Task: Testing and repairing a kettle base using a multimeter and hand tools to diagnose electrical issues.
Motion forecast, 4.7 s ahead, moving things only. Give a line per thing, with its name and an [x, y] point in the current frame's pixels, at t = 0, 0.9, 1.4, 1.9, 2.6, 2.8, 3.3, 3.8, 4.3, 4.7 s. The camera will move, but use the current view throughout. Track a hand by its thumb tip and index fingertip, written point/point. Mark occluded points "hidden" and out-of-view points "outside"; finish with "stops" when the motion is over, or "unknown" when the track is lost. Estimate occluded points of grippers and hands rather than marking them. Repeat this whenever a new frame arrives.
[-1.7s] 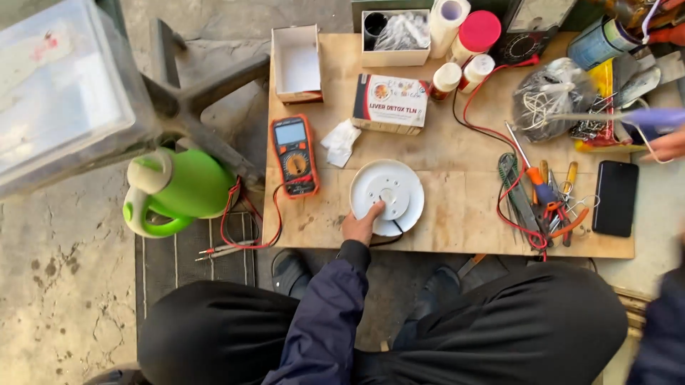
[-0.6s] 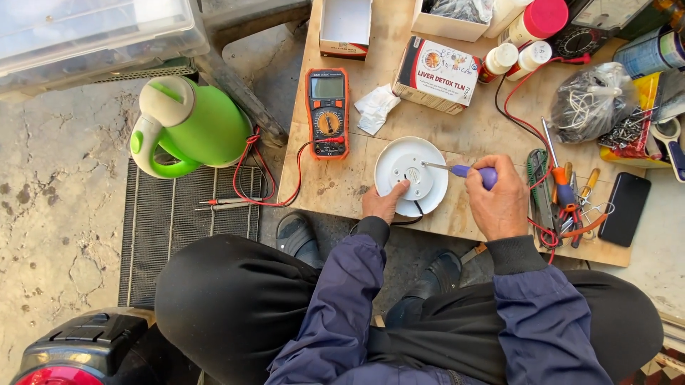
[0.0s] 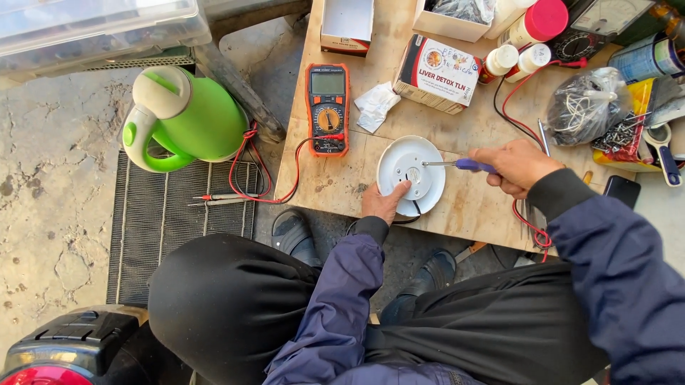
right hand: [469, 157]/[472, 173] [463, 133]/[475, 153] [463, 132]/[481, 145] [466, 148]/[481, 142] [466, 159]/[471, 148] [472, 142]/[488, 143] [474, 130]/[487, 136] [470, 142]/[472, 139] [470, 152]/[465, 126] [463, 158]/[462, 133]

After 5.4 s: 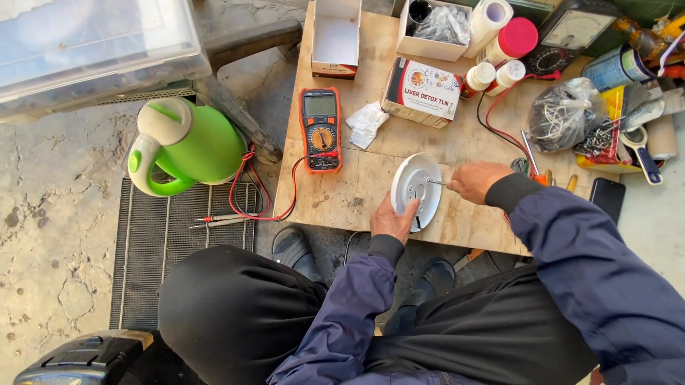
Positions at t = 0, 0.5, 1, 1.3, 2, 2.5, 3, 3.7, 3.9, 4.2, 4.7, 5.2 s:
purple-handled screwdriver: [462, 186] [475, 184] [477, 187] [479, 188] [450, 202] [443, 191] [452, 188] [469, 179] [477, 169] [513, 142] [450, 234] [443, 231]
small white disc with black connector and cord: [418, 191] [418, 193] [420, 193] [421, 192] [417, 193] [415, 192] [417, 189] [417, 190] [417, 188] [416, 188] [403, 193] [404, 196]
left hand: [418, 200]/[402, 193] [418, 202]/[402, 194] [419, 201]/[403, 194] [419, 200]/[404, 194] [418, 198]/[398, 190] [419, 196]/[398, 189] [419, 193]/[403, 190] [420, 192]/[404, 193] [420, 193]/[404, 194] [417, 192]/[399, 191] [406, 201]/[374, 191] [406, 206]/[376, 193]
right hand: [451, 181]/[455, 189] [446, 185]/[454, 173] [444, 182]/[453, 184] [447, 186]/[453, 180] [428, 178]/[433, 182] [427, 178]/[428, 176] [431, 175]/[431, 171] [443, 170]/[440, 162] [454, 161]/[456, 159] [480, 145]/[484, 151] [455, 248]/[455, 229] [447, 239]/[448, 224]

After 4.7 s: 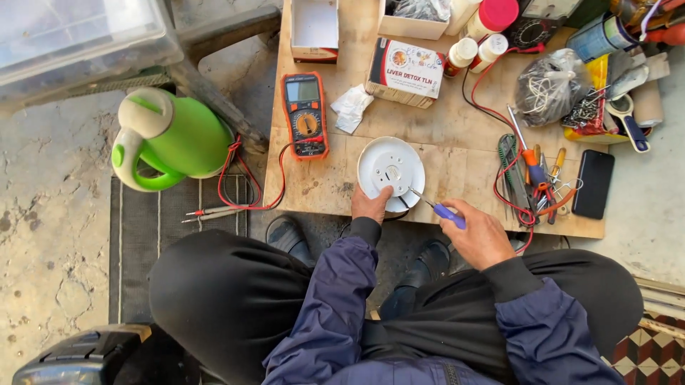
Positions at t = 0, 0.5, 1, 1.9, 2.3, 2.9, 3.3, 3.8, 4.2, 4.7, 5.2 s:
purple-handled screwdriver: [438, 209] [430, 206] [428, 208] [433, 205] [433, 200] [436, 201] [437, 184] [439, 184] [437, 182] [447, 197] [460, 200]
large white round kettle base shell: [391, 174] [391, 176] [392, 176] [393, 177] [393, 177] [395, 176] [393, 175] [394, 174] [396, 175] [400, 175] [404, 178]
small white disc with black connector and cord: [392, 173] [393, 176] [393, 176] [394, 178] [395, 178] [397, 177] [395, 175] [396, 174] [397, 175] [402, 176] [407, 179]
left hand: [394, 181]/[363, 174] [395, 186]/[365, 176] [396, 186]/[370, 176] [397, 186]/[372, 175] [397, 187]/[371, 177] [399, 186]/[372, 175] [398, 180]/[372, 175] [398, 181]/[371, 175] [400, 182]/[373, 177] [403, 186]/[376, 178] [405, 192]/[390, 184]
right hand: [443, 222]/[442, 204] [434, 214]/[436, 199] [431, 214]/[431, 201] [433, 205]/[439, 207] [428, 198]/[443, 206] [434, 205]/[437, 199] [451, 160]/[462, 173] [449, 179]/[455, 169] [442, 174]/[446, 168] [428, 196]/[438, 195] [436, 196]/[435, 192]

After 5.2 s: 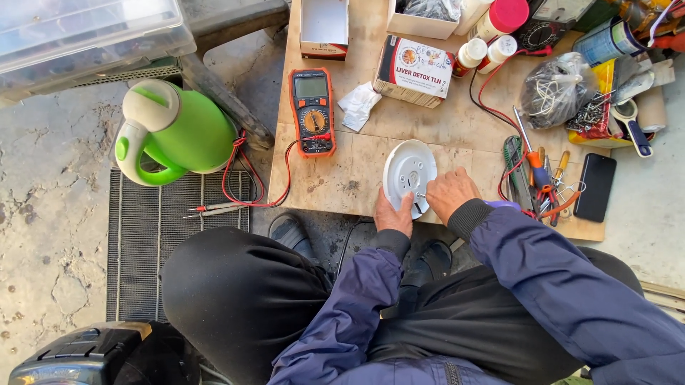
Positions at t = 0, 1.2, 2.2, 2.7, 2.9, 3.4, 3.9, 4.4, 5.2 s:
purple-handled screwdriver: [466, 202] [467, 201] [441, 216] [463, 184] [474, 175] [429, 206] [421, 199] [420, 198] [448, 209]
small white disc with black connector and cord: [413, 180] [414, 180] [408, 182] [400, 180] [399, 178] [399, 179] [401, 179] [402, 180] [414, 184]
left hand: [411, 193]/[395, 184] [413, 193]/[398, 187] [409, 193]/[387, 183] [402, 188]/[372, 181] [399, 186]/[371, 179] [394, 184]/[369, 179] [395, 184]/[377, 179] [395, 185]/[377, 176] [405, 194]/[393, 181]
right hand: [441, 198]/[440, 193] [438, 200]/[440, 194] [418, 196]/[422, 202] [437, 164]/[440, 161] [456, 144]/[450, 146] [411, 206]/[419, 203] [419, 205]/[413, 191] [420, 201]/[416, 191] [443, 200]/[433, 207]

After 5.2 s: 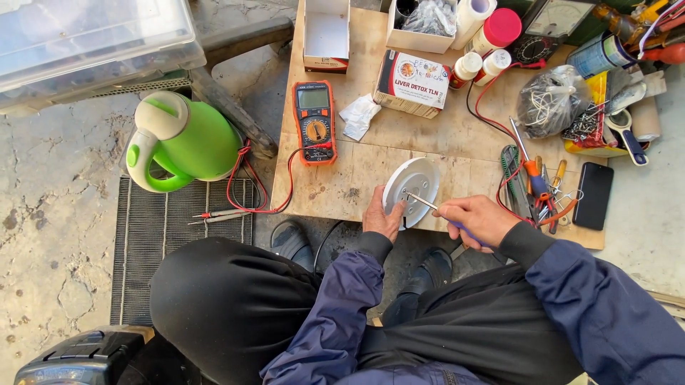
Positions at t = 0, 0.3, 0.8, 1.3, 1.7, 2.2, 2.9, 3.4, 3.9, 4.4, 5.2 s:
purple-handled screwdriver: [447, 217] [452, 213] [461, 205] [460, 198] [461, 193] [457, 198] [434, 206] [470, 186] [485, 170] stops
large white round kettle base shell: [411, 192] [412, 196] [413, 195] [411, 192] [409, 190] [409, 189] [403, 185] [400, 188] [400, 186] [398, 189] [396, 193]
small white disc with black connector and cord: [414, 194] [416, 197] [416, 195] [415, 193] [413, 190] [412, 189] [404, 185] [402, 187] [401, 186] [401, 189] [419, 191]
left hand: [405, 203]/[394, 190] [408, 205]/[396, 191] [409, 204]/[397, 191] [408, 201]/[396, 188] [407, 199]/[393, 187] [407, 198]/[392, 187] [401, 197]/[386, 187] [395, 194]/[379, 187] [387, 181]/[370, 183] [382, 188]/[370, 187] [377, 195]/[371, 192]
right hand: [442, 208]/[433, 216] [452, 219]/[448, 212] [442, 202]/[445, 203] [431, 195]/[434, 196] [426, 190]/[430, 190] [420, 192]/[425, 189] [398, 185]/[403, 189] [446, 164]/[446, 167] [444, 157]/[454, 142] [385, 207]/[406, 165] [404, 208]/[435, 169]

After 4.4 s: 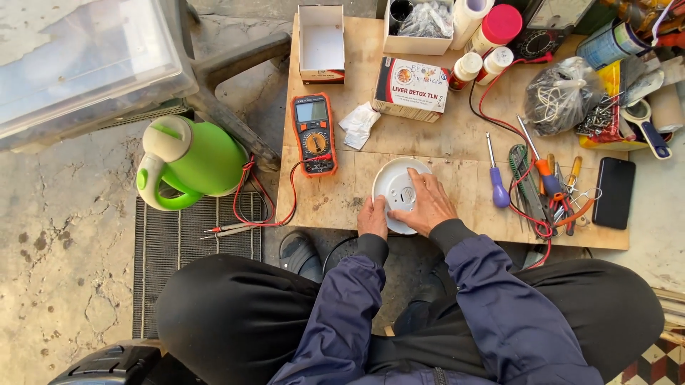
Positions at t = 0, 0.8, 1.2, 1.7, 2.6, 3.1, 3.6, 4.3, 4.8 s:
large white round kettle base shell: [404, 195] [401, 199] [403, 196] [405, 199] [399, 197] [397, 193] [385, 171] [409, 72] [416, 74]
small white disc with black connector and cord: [406, 195] [422, 197] [426, 194] [423, 195] [413, 201] [423, 197] [442, 191] [423, 196] [418, 186]
left hand: [386, 195]/[375, 193] [382, 201]/[377, 199] [410, 214]/[390, 201] [418, 221]/[411, 224] [391, 212]/[383, 210] [394, 207]/[388, 210] [380, 195]/[366, 193] [377, 88]/[397, 68] [379, 149]/[373, 130]
right hand: [388, 215]/[409, 170] [407, 215]/[438, 174] [410, 212]/[442, 170] [407, 215]/[440, 171] [397, 222]/[429, 177] [412, 212]/[447, 174] [456, 195]/[452, 175] [448, 198]/[426, 185] [442, 181]/[423, 172]

